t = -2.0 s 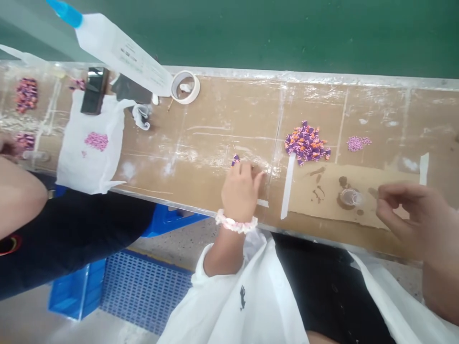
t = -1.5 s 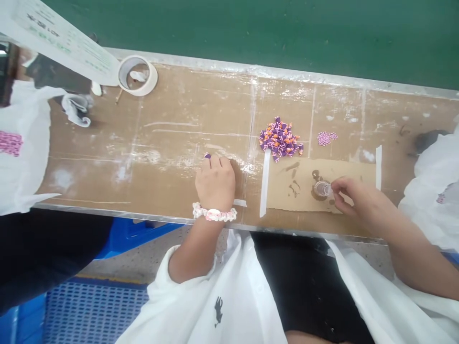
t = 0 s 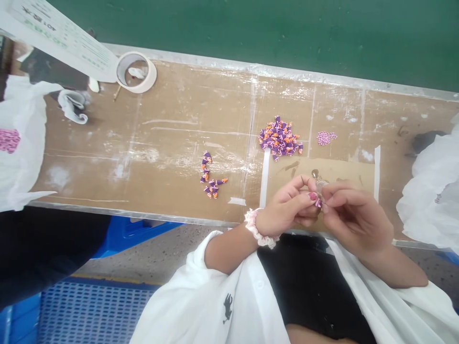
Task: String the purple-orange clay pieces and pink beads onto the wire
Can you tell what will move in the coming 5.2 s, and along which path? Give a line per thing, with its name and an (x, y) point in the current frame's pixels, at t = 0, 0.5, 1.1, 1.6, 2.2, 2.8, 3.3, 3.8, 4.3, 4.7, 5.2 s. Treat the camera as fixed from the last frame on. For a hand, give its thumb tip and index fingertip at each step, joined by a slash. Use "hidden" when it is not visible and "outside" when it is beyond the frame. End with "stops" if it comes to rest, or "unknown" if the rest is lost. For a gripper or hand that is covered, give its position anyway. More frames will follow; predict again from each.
thin applicator stick: (322, 200) (319, 200) (334, 159) (328, 142) (336, 156) (328, 182) (337, 184) (344, 185) (334, 186) (326, 185) (331, 189)
purple-orange clay piece: (318, 203) (317, 204) (295, 164) hidden hidden hidden hidden hidden hidden hidden hidden
purple-orange clay piece: (207, 157) (207, 157) (207, 157) (207, 157) (207, 157) (207, 157) (207, 157) (207, 157) (222, 147) (289, 173) (312, 186)
left hand: (321, 194)/(311, 196) (323, 200)/(307, 198) (303, 160)/(293, 163) (292, 162)/(289, 152) (319, 179)/(315, 177) (326, 191)/(323, 198) (330, 196)/(329, 202) (214, 158)/(207, 163) (225, 149)/(221, 157) (291, 176)/(282, 179) (316, 182)/(305, 188)
right hand: (327, 206)/(332, 211) (325, 205)/(326, 210) (339, 168)/(336, 164) (332, 149)/(325, 148) (337, 154)/(337, 159) (332, 193)/(334, 188) (331, 197)/(328, 186) (350, 187)/(348, 180) (339, 190)/(336, 181) (329, 195)/(320, 185) (337, 196)/(343, 192)

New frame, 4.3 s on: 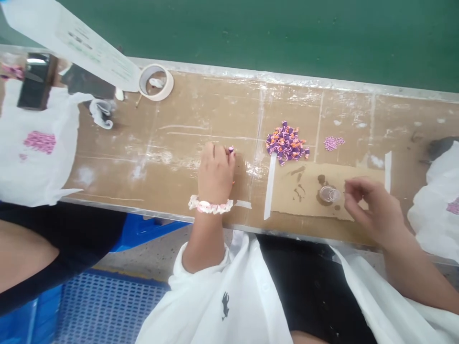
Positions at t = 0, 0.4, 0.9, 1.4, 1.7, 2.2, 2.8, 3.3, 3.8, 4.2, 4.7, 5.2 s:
thin applicator stick: (341, 192) (333, 190) (338, 195) (326, 198) (329, 200) (329, 201) (325, 186) (334, 148) (339, 148) hidden hidden hidden
purple-orange clay piece: (231, 151) (295, 177) (318, 192) (322, 200) (325, 204) (326, 205) (317, 184) hidden hidden hidden hidden hidden
left hand: (233, 154)/(230, 161) (297, 181)/(288, 184) (322, 187)/(311, 194) (324, 193)/(314, 198) (328, 196)/(317, 198) (331, 198)/(319, 199) (324, 180)/(316, 177) (307, 170)/(305, 155) (313, 181)/(313, 168) (342, 188)/(339, 188) (355, 198)/(341, 200) (348, 197)/(337, 206)
right hand: (346, 196)/(343, 187) (336, 201)/(327, 190) (345, 202)/(350, 199) (329, 207)/(335, 207) (332, 210)/(340, 212) (332, 210)/(337, 213) (329, 192)/(331, 189) (337, 152)/(332, 153) (340, 154)/(342, 159) (355, 177)/(354, 181) (344, 198)/(347, 201) (345, 203)/(360, 206)

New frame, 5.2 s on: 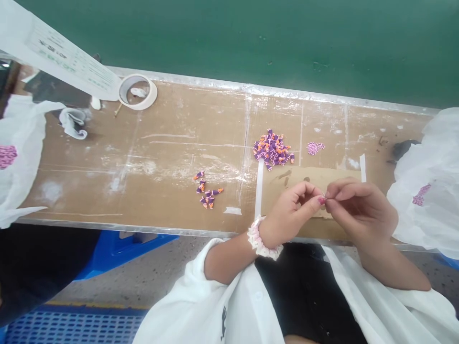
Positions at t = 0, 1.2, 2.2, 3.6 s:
thin applicator stick: hidden hidden (317, 191) (329, 191)
left hand: (328, 196)/(319, 205) (324, 205)/(319, 210) (306, 196)/(308, 197) (217, 191)/(220, 196)
right hand: (326, 203)/(337, 204) (325, 209)/(334, 215) (323, 201)/(321, 197) (334, 202)/(344, 207)

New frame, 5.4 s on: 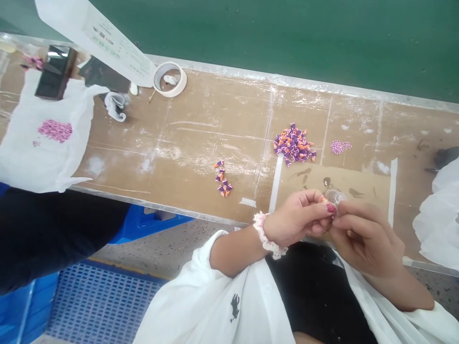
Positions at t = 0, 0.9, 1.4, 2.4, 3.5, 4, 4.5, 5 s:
thin applicator stick: (336, 215) (352, 195) (354, 166) (356, 172) (352, 150) (350, 152) (348, 144) (350, 157)
purple-orange clay piece: (334, 213) (335, 200) (308, 167) hidden hidden hidden hidden hidden
left hand: (347, 207)/(321, 212) (339, 204)/(328, 202) (314, 166)/(301, 169) (321, 173)/(299, 177) (317, 187)/(308, 190) (311, 190)/(303, 192) (311, 189)/(303, 192) (329, 199)/(318, 202)
right hand: (330, 218)/(334, 229) (354, 204)/(362, 202) (360, 172)/(357, 174) (363, 178)/(360, 178) (360, 157)/(353, 154) (355, 157)/(349, 157) (353, 149)/(349, 152) (354, 160)/(354, 163)

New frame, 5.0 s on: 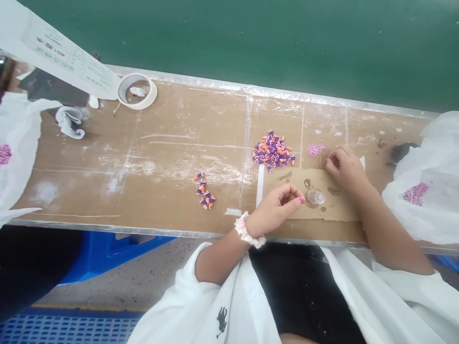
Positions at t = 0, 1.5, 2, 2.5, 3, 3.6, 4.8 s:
thin applicator stick: (326, 159) (322, 207) hidden hidden hidden (322, 205) (339, 193)
left hand: (308, 201)/(300, 205) (323, 211)/(320, 215) (323, 209)/(321, 214) (319, 212)/(318, 210) (317, 210)/(310, 212) (325, 216)/(312, 215) (192, 176)/(191, 175)
right hand: (329, 161)/(330, 163) (324, 214)/(335, 217) (326, 209)/(334, 206) (322, 207)/(326, 206) (319, 210)/(325, 198) (323, 215)/(325, 204) (336, 203)/(335, 199)

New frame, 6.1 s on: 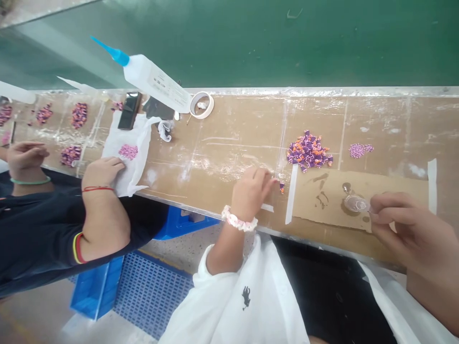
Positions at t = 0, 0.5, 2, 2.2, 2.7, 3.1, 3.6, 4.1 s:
thin applicator stick: (366, 208) (366, 213) (344, 212) (349, 208) (369, 209) (420, 201) (433, 205) (437, 204)
purple-orange clay piece: (281, 186) hidden (334, 216) (338, 208) (351, 158) (357, 159) (366, 161) (374, 162)
left hand: (273, 180)/(267, 178) (282, 189)/(282, 192) (338, 214)/(330, 214) (343, 215)/(335, 213) (330, 194)/(318, 204) (343, 166)/(338, 161) (343, 156)/(343, 156) (356, 169)/(356, 174)
right hand: (371, 216)/(378, 227) (371, 219)/(377, 233) (354, 218)/(370, 224) (361, 212)/(376, 221) (376, 213)/(397, 219) (434, 208)/outside outside (448, 213)/outside

